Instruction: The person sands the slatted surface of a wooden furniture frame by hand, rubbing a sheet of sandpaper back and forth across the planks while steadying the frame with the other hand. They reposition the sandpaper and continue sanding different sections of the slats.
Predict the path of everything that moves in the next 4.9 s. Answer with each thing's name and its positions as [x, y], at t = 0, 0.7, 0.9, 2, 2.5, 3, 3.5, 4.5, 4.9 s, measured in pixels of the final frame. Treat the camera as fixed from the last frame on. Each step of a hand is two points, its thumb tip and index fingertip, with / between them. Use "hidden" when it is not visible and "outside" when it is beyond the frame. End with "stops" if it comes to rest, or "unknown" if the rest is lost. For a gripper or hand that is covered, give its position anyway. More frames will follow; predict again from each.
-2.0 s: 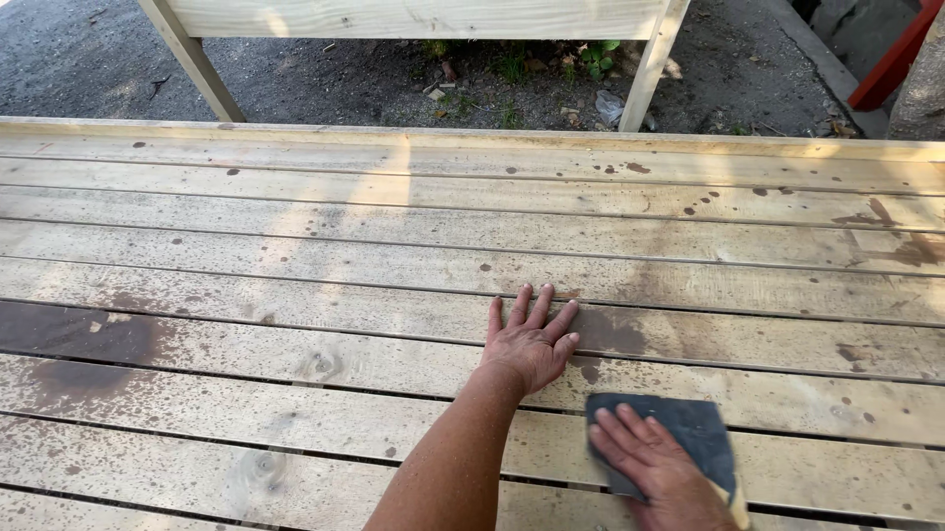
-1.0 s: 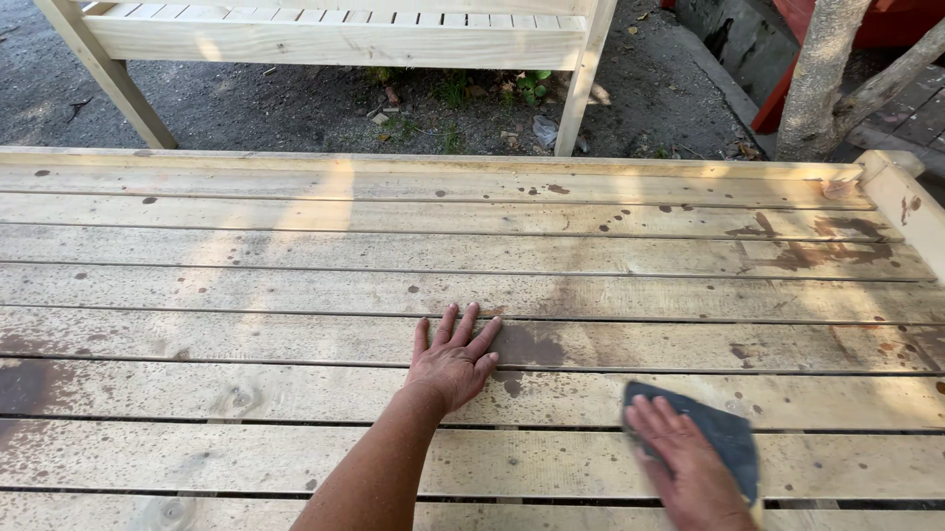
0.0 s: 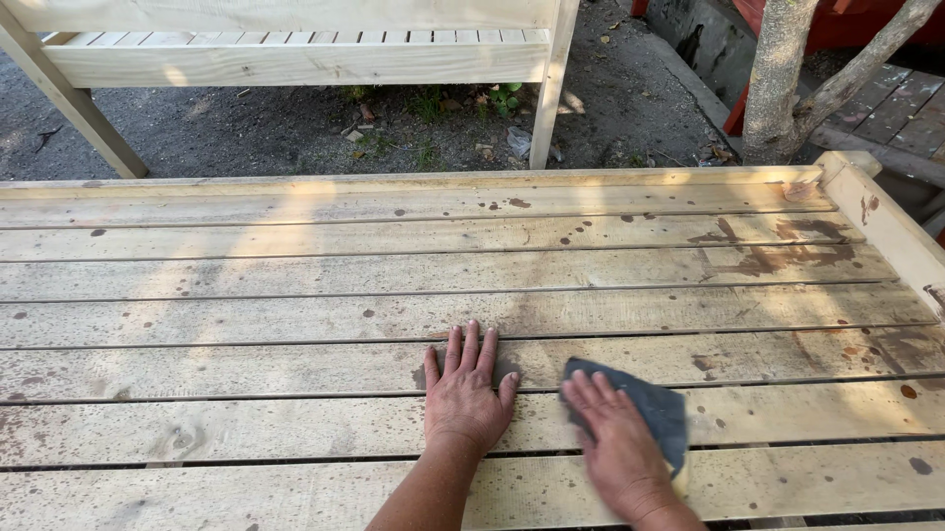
dark gray sandpaper sheet: [628, 417] [727, 382] [659, 373] [723, 390] [773, 388] [758, 404] [732, 415] [691, 359] [733, 356]
left hand: [514, 373]/[487, 326] [499, 378]/[485, 328] [500, 377]/[486, 329] [498, 376]/[483, 330] stops
right hand: [586, 423]/[583, 377] [651, 366]/[661, 327] [598, 374]/[610, 332] [654, 369]/[666, 337] [697, 345]/[716, 321] [686, 378]/[694, 346] [667, 405]/[673, 367] [667, 400]/[639, 393] [714, 395]/[686, 385]

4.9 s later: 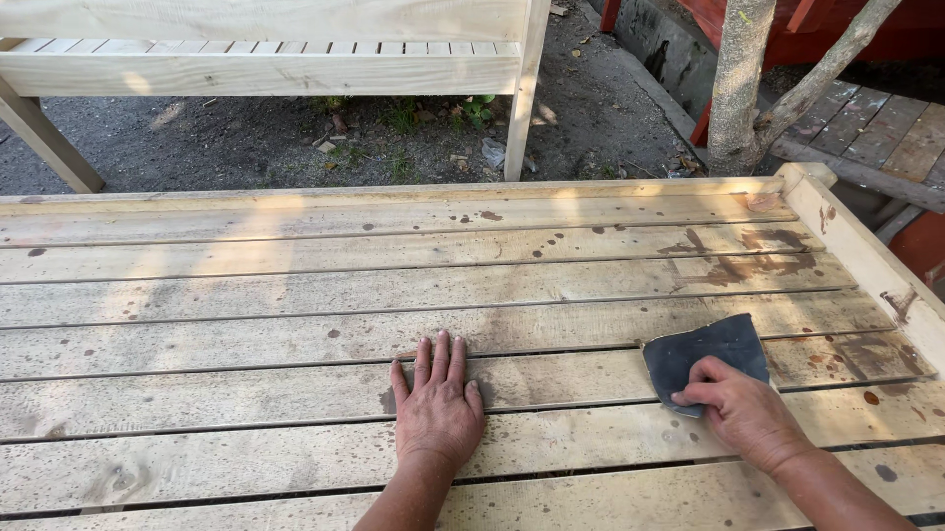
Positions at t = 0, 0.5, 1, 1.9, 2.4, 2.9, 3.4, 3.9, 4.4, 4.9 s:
dark gray sandpaper sheet: [706, 364] [708, 360] [696, 361] [521, 378] [532, 379] [589, 377] [621, 378] [716, 429] [669, 421] [542, 435]
left hand: [471, 385]/[454, 337] [471, 384]/[455, 337] [471, 384]/[455, 337] [457, 373]/[452, 347] [415, 363]/[422, 340] [403, 355]/[412, 333] [403, 355]/[409, 335] [408, 356]/[409, 334] [414, 359]/[413, 338] [418, 359]/[419, 338]
right hand: [689, 405]/[661, 395] [695, 396]/[671, 396] [692, 396]/[668, 396] [520, 417]/[496, 418] [517, 421]/[499, 427] [567, 418]/[544, 413] [604, 416]/[584, 406] [645, 424]/[658, 380] [639, 466]/[620, 446] [542, 477]/[520, 478]

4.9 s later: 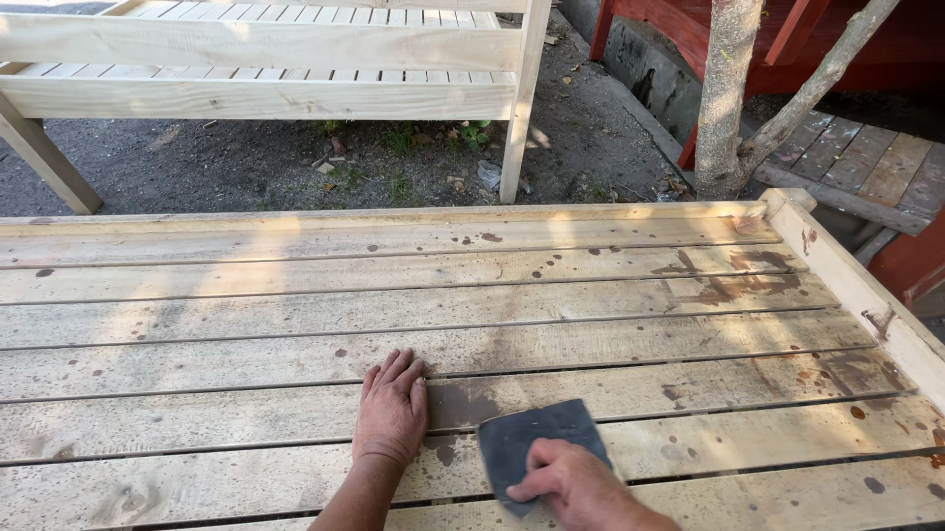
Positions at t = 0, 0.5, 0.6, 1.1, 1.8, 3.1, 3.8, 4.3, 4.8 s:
dark gray sandpaper sheet: [542, 453] [467, 467] [501, 461] [500, 461] [569, 454] [526, 459] outside outside outside
left hand: [418, 378]/[419, 357] [417, 378]/[425, 362] [417, 378]/[427, 363] [412, 377]/[423, 363] [518, 383]/[527, 372] [503, 377]/[520, 371] [506, 390]/[516, 372] [582, 413]/[584, 375] [685, 447]/[699, 413]
right hand: [543, 496]/[521, 497] [454, 515]/[433, 506] [491, 508]/[463, 502] [484, 513]/[471, 500] [571, 498]/[545, 491] [511, 510]/[496, 497] [826, 512]/[844, 517] outside outside

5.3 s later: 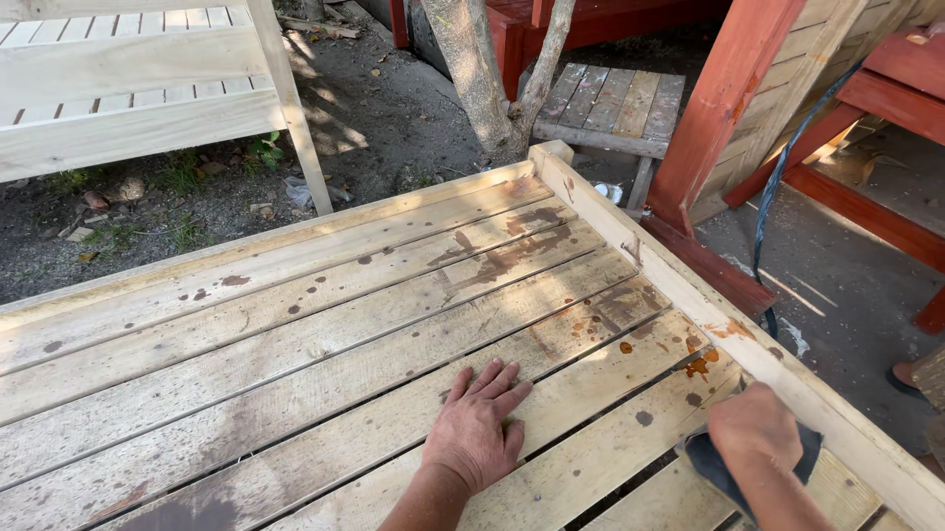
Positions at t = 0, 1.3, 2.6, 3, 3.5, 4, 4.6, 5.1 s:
dark gray sandpaper sheet: [750, 460] [654, 448] [612, 462] [635, 446] [667, 360] [638, 355] [625, 368] [635, 368]
left hand: [514, 427]/[523, 384] [504, 434]/[523, 389] [502, 412]/[515, 390] [486, 408]/[495, 377] [483, 402]/[487, 373] [470, 391]/[467, 354] [394, 385]/[375, 340] [336, 395]/[320, 353]
right hand: [724, 404]/[738, 403] [648, 384]/[660, 386] [597, 413]/[607, 416] [573, 436]/[578, 425] [606, 338]/[619, 308] [573, 338]/[586, 306] [563, 363]/[569, 325] [572, 365]/[576, 329]

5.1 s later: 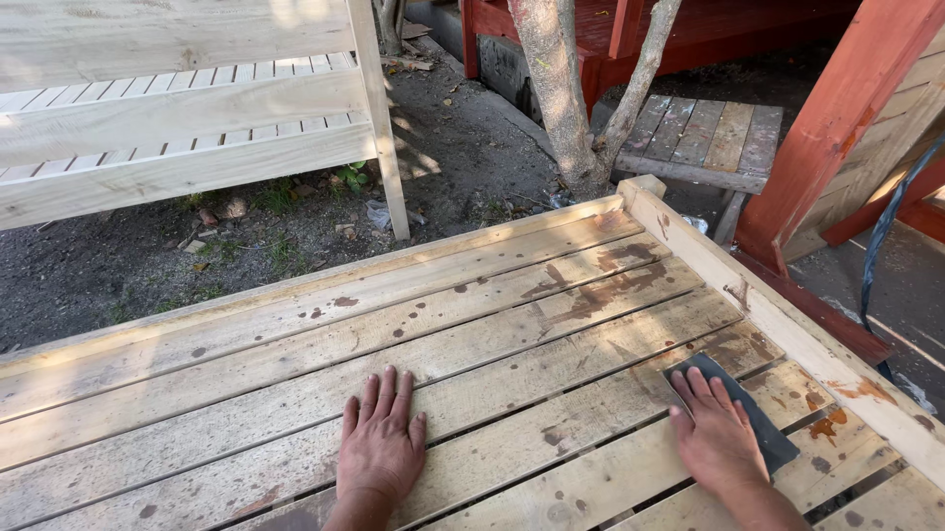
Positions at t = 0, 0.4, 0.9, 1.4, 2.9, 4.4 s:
dark gray sandpaper sheet: [728, 414] [533, 455] [604, 444] [618, 430] [502, 483] [451, 448]
left hand: [421, 415]/[405, 372] [413, 426]/[398, 378] [392, 432]/[362, 393] [397, 429]/[369, 390] [385, 420]/[388, 398] [410, 417]/[431, 409]
right hand: [656, 405]/[659, 367] [500, 480]/[495, 436] [554, 446]/[558, 406] [574, 436]/[573, 401] [461, 515]/[446, 474] [471, 420]/[462, 411]

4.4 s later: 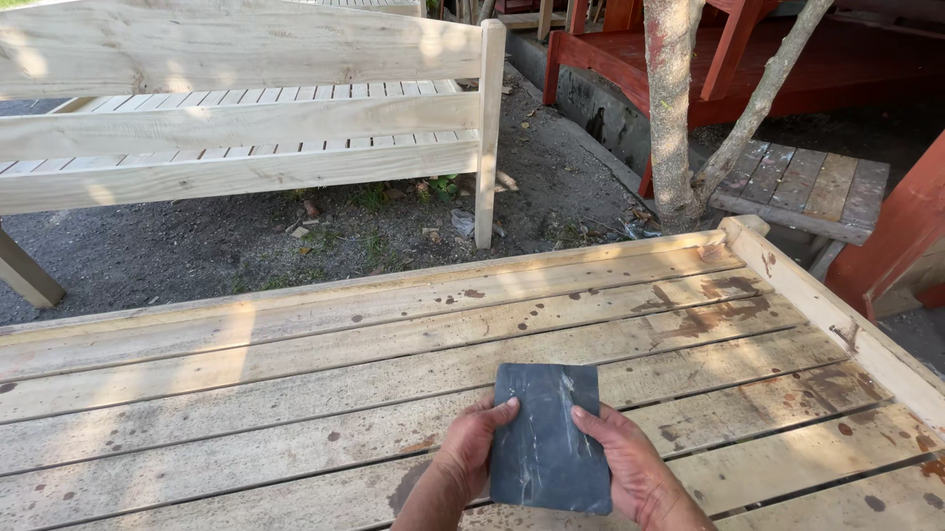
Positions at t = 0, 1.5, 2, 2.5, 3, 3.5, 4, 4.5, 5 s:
dark gray sandpaper sheet: [549, 437] [520, 444] [469, 422] [409, 442] [449, 423] [460, 415] [525, 410] [533, 441] [486, 477]
left hand: [516, 402]/[530, 401] [550, 451]/[541, 393] [515, 418]/[493, 368] [460, 430]/[438, 379] [487, 417]/[475, 364] [491, 409]/[486, 361] [544, 414]/[542, 370] [543, 441]/[537, 390] [501, 480]/[493, 420]
right hand: [573, 413]/[559, 406] [642, 408]/[665, 373] [646, 411]/[671, 375] [651, 428]/[676, 388] [653, 428]/[679, 389] [652, 413]/[677, 378] [650, 410]/[676, 376] [634, 407]/[664, 375] [589, 418]/[609, 380]

